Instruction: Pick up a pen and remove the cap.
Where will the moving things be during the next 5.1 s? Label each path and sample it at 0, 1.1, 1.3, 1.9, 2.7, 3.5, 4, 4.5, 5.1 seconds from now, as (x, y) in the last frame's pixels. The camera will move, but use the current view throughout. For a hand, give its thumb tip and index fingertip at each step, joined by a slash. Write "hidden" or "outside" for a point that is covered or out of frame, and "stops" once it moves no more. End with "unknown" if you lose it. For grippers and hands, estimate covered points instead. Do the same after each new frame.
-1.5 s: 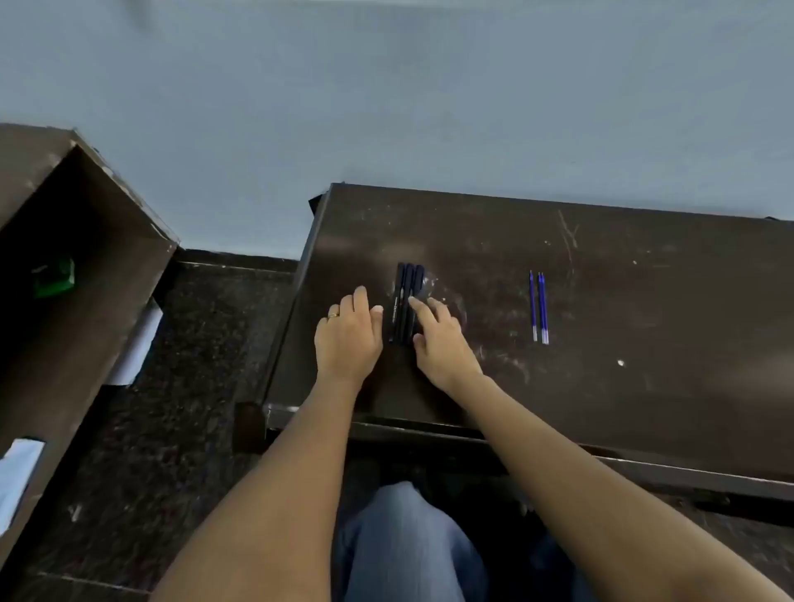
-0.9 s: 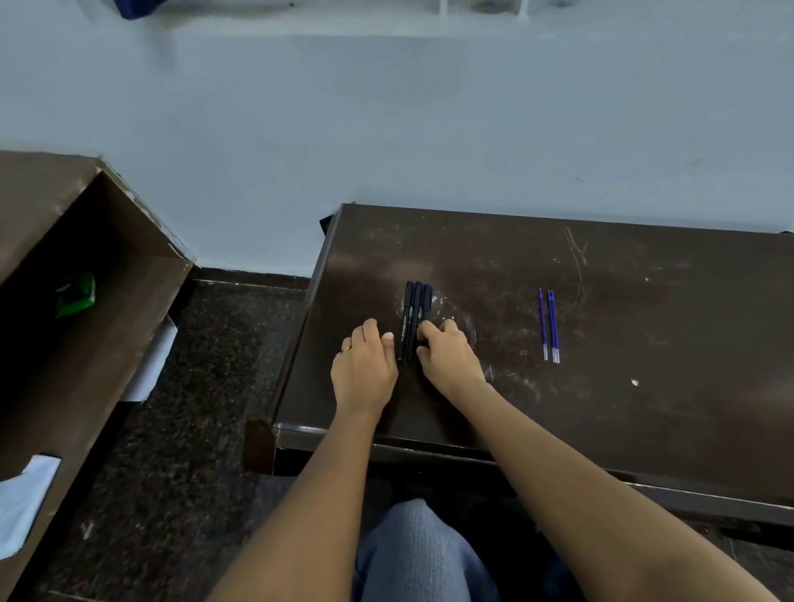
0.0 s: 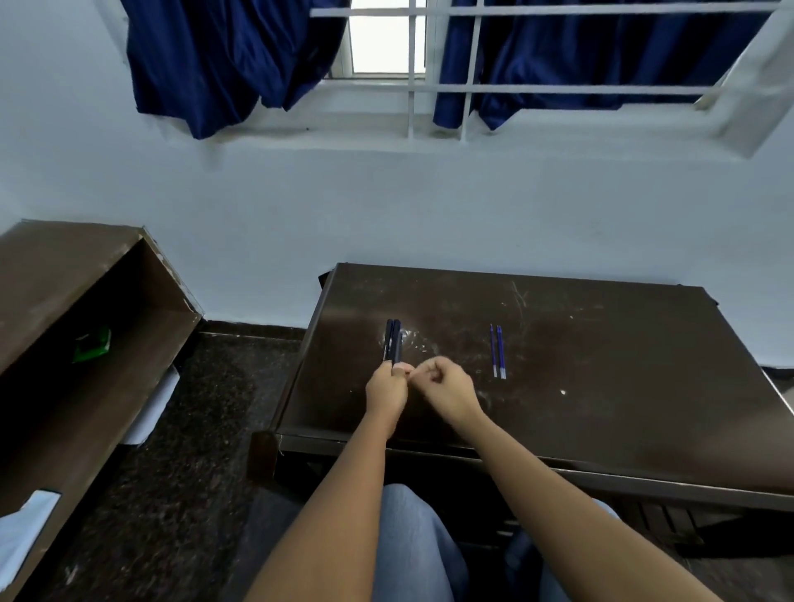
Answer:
dark pen barrel: hidden (377, 394) (374, 384) (396, 370) (428, 346) (423, 337) stops
dark blue pen cap: hidden (446, 357) (430, 371) (424, 366) hidden (430, 368) stops
pen grip section with blue tip: hidden (384, 380) (379, 368) (399, 356) (437, 327) (438, 320) (436, 325) (439, 321) (442, 325)
left hand: (398, 367)/(412, 370) (374, 397)/(390, 406) (375, 383)/(389, 388) (395, 371)/(408, 369) (429, 346)/(438, 360) (424, 329)/(430, 335) (421, 331)/(426, 338) (424, 329)/(431, 332) (425, 330)/(432, 326)
right hand: (412, 375)/(415, 376) (451, 368)/(451, 364) (436, 379)/(438, 372) (434, 371)/(432, 364) (432, 335)/(427, 336) (433, 324)/(431, 321) (434, 330)/(430, 321) (433, 323)/(429, 322) (437, 330)/(434, 315)

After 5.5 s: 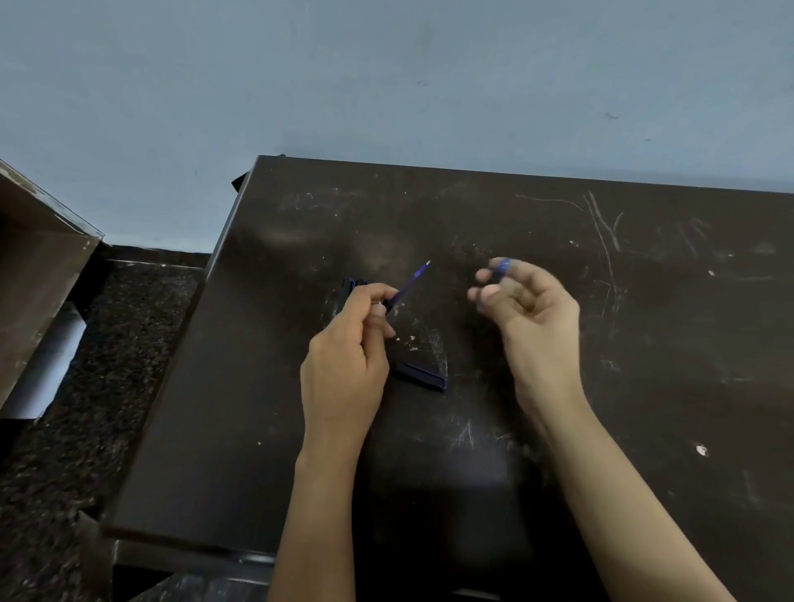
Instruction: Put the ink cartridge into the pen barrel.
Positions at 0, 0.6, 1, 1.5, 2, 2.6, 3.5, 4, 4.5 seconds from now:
dark pen barrel: (380, 315) (379, 315) (380, 308) (368, 306) (366, 306) (371, 309) (418, 321) (433, 327) (435, 339)
pen grip section with blue tip: (496, 274) (428, 340) (428, 340) (428, 340) (428, 340) (416, 356) (443, 377) stops
blue ink cartridge: (408, 284) (406, 282) (405, 255) (415, 245) (431, 248) stops
blue ink cartridge: (553, 343) (553, 343) (553, 343) (553, 343) (553, 343) (553, 343) (552, 349) (517, 330) (548, 295)
left hand: (374, 304)/(394, 292) (377, 303)/(395, 291) (375, 298)/(391, 284) (363, 298)/(377, 284) (360, 295)/(371, 282) (368, 296)/(382, 291) (424, 311)/(430, 302) (440, 322)/(457, 311) (445, 333)/(459, 321)
right hand: (489, 288)/(491, 260) (430, 316)/(429, 297) (401, 259)/(396, 261) (419, 239)/(412, 239) (448, 263)/(463, 249) (420, 348)/(408, 334) (551, 339)/(561, 354) (531, 342)/(533, 356) (529, 299)/(531, 287)

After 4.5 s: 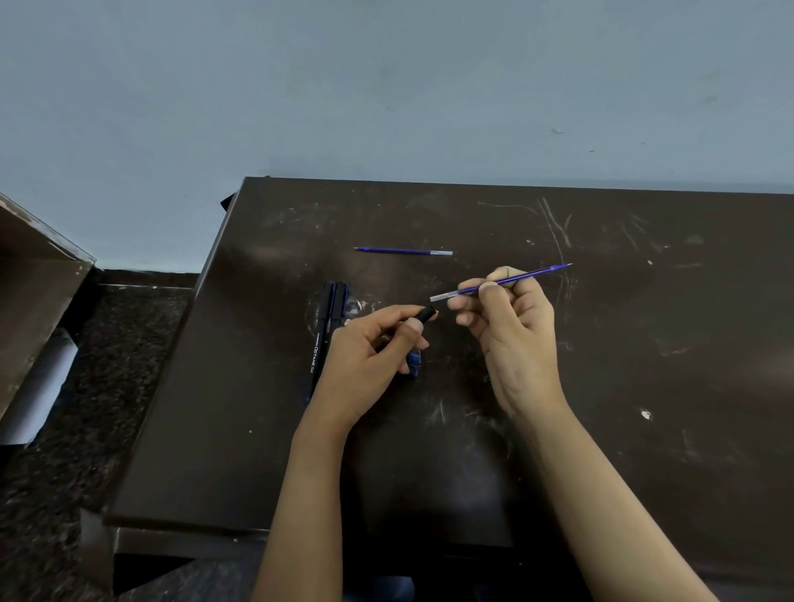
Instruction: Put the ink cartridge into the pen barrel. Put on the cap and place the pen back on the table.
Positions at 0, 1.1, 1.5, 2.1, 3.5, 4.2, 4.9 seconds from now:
dark pen barrel: (406, 326) (357, 297) (366, 297) (388, 316) (399, 330) (389, 330) (382, 328)
pen grip section with blue tip: (414, 357) (388, 351) (413, 324) (481, 275) (481, 272) (439, 293) (437, 297)
blue ink cartridge: (501, 282) (376, 237) (391, 235) (418, 259) (436, 293) hidden hidden
left hand: (414, 319)/(427, 310) (358, 295)/(370, 268) (367, 298)/(384, 259) (387, 310)/(409, 267) (396, 323)/(427, 308) (400, 317)/(416, 325) (392, 309)/(408, 317)
right hand: (484, 285)/(484, 274) (403, 348)/(388, 337) (428, 324)/(411, 301) (474, 279)/(477, 270) (477, 278)/(474, 262) (437, 301)/(428, 286) (432, 305)/(427, 293)

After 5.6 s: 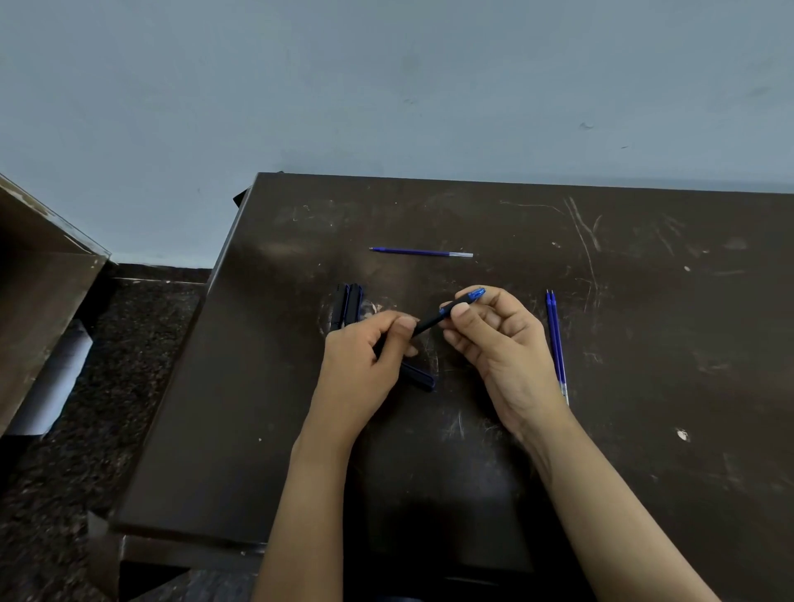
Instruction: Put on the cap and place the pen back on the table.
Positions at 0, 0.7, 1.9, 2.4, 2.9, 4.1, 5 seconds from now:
dark pen barrel: (397, 339) (397, 341) (396, 338) (401, 343) (376, 323) (408, 330) (450, 329)
dark blue pen cap: (418, 376) (418, 376) (418, 376) (418, 376) (416, 373) (486, 303) (483, 293)
pen grip section with blue tip: (463, 302) (463, 301) (454, 304) (459, 306) (427, 286) hidden hidden
left hand: (410, 316)/(421, 319) (412, 314)/(425, 316) (415, 324)/(426, 322) (421, 332)/(439, 329) (394, 315)/(399, 300) (413, 331)/(425, 315) (444, 336)/(455, 308)
right hand: (454, 310)/(453, 298) (455, 310)/(454, 298) (447, 315)/(444, 301) (448, 318)/(438, 301) (407, 387)/(400, 356) (483, 304)/(489, 284) (457, 327)/(489, 280)

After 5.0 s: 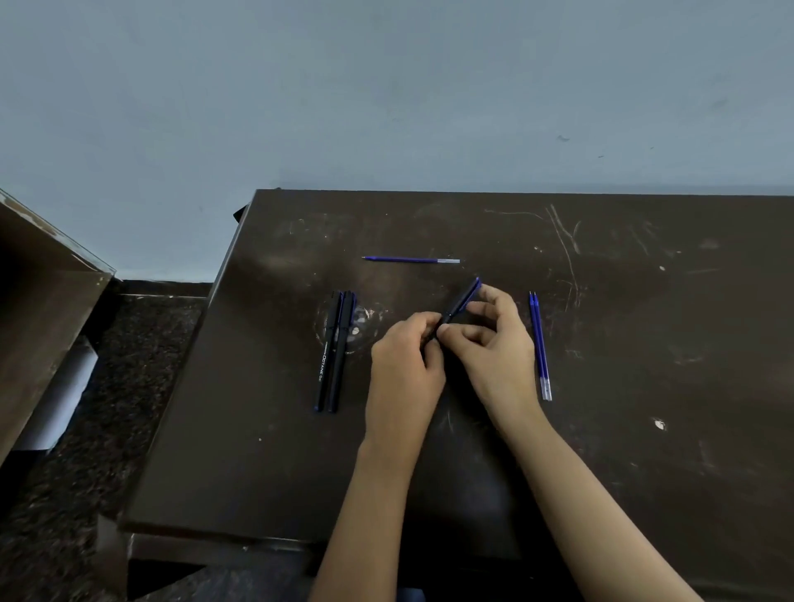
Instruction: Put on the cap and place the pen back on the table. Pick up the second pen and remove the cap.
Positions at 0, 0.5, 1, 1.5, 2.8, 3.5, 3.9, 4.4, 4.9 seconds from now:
dark pen barrel: (437, 330) (447, 352) (445, 350) (439, 376) stops
dark blue pen cap: (466, 295) (449, 309) (449, 309) (444, 302) stops
dark pen barrel: (337, 367) (337, 367) (337, 367) hidden (390, 338) (345, 353) (331, 325) (375, 339) (376, 341)
dark blue pen cap: (347, 312) (347, 312) (347, 312) (348, 305) (423, 312) (413, 311) (391, 365) (390, 383) (390, 383)
pen grip section with blue tip: hidden hidden hidden hidden hidden (370, 333) (343, 295) (406, 315) (405, 315)
left hand: (432, 337)/(442, 311) (453, 346)/(454, 342) (452, 353)/(453, 332) (356, 329)/(344, 326) (404, 334)/(403, 345) (385, 335)/(367, 341) (340, 312)/(349, 318) (392, 333)/(395, 338) (386, 327)/(389, 365)
right hand: (444, 328)/(473, 283) (457, 327)/(457, 299) (456, 330)/(456, 303) (456, 317)/(462, 282) (404, 306)/(405, 314) (404, 299)/(402, 307) (370, 374)/(379, 363) (399, 314)/(401, 315) (403, 314)/(398, 306)

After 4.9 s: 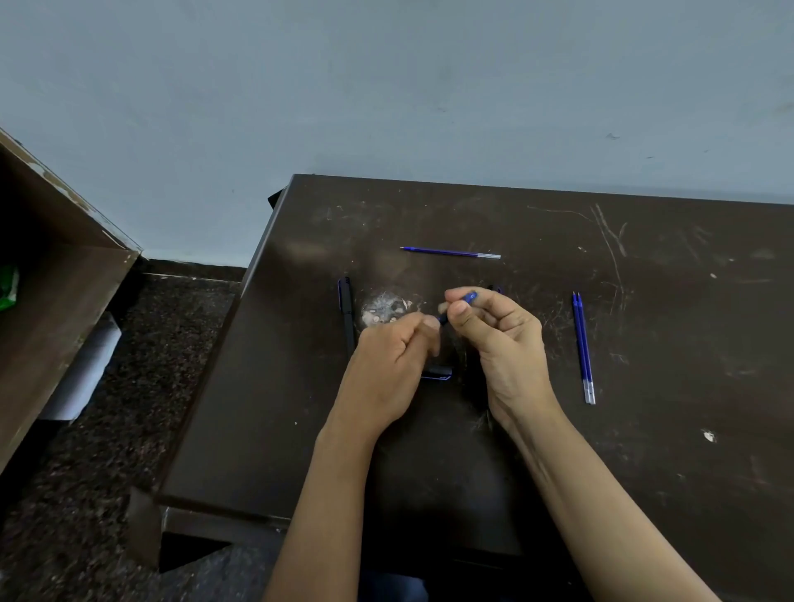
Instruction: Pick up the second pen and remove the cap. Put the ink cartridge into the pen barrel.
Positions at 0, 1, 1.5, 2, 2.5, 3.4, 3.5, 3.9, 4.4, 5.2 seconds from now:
dark pen barrel: (423, 331) (419, 328) (418, 331) (414, 330) (409, 328) (413, 312) (420, 314) (411, 313) stops
pen grip section with blue tip: (459, 305) (459, 303) (460, 303) (456, 304) (501, 288) (443, 358) stops
blue ink cartridge: hidden hidden hidden hidden (452, 305) (439, 278) (447, 280) (463, 238) (436, 269) (430, 252)
left hand: (432, 317)/(435, 357) (436, 318)/(441, 319) (436, 319)/(439, 318) (433, 318)/(440, 311) (420, 315)/(434, 312) (418, 306)/(429, 298) (427, 305)/(436, 298) (422, 303)/(430, 296) (415, 303)/(423, 294) (416, 304)/(423, 294)
right hand: (450, 306)/(445, 297) (452, 305)/(450, 284) (449, 312)/(447, 295) (455, 316)/(446, 289) (493, 293)/(503, 268) (450, 312)/(449, 290) (448, 309)/(448, 292) (469, 214)/(460, 212) (439, 262)/(437, 261) (435, 244)/(428, 243)

